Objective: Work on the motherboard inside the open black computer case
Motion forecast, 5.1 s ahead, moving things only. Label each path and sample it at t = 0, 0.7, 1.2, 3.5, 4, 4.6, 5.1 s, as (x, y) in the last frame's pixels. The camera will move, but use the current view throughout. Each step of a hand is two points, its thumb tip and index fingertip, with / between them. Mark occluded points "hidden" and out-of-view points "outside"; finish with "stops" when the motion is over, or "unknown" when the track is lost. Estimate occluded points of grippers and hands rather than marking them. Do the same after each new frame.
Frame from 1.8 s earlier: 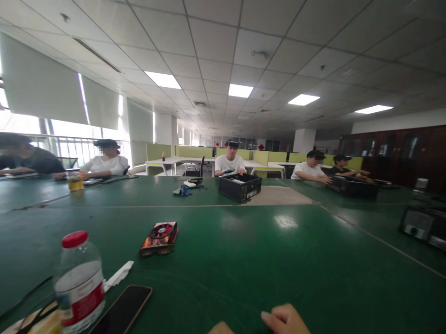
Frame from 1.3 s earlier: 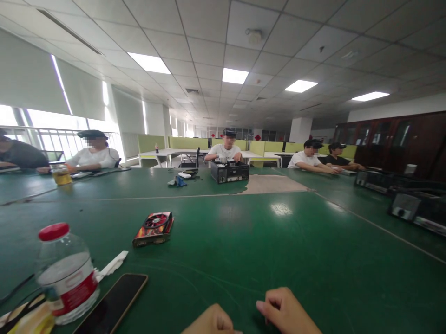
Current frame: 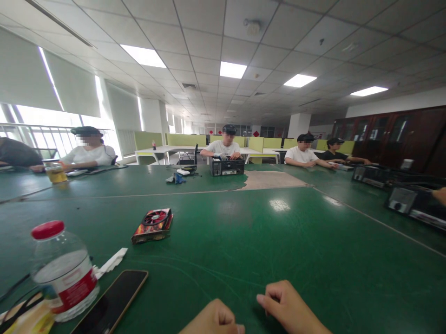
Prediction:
black computer case with black fan: (417, 206) (417, 206) (417, 206) (331, 209) (334, 206) (330, 213) (253, 246)
green RAM stick: hidden hidden hidden (272, 209) (275, 205) (244, 189) (276, 198)
left hand: (248, 332)/outside (248, 333)/outside (247, 332)/outside (251, 295)/(240, 307) (286, 222)/(280, 219) (235, 198)/(236, 197) (264, 199)/(264, 199)
right hand: (258, 298)/(267, 318) (258, 298)/(268, 318) (258, 298)/(270, 318) (338, 209)/(337, 203) (333, 209)/(334, 204) (326, 207)/(329, 220) (264, 251)/(264, 247)

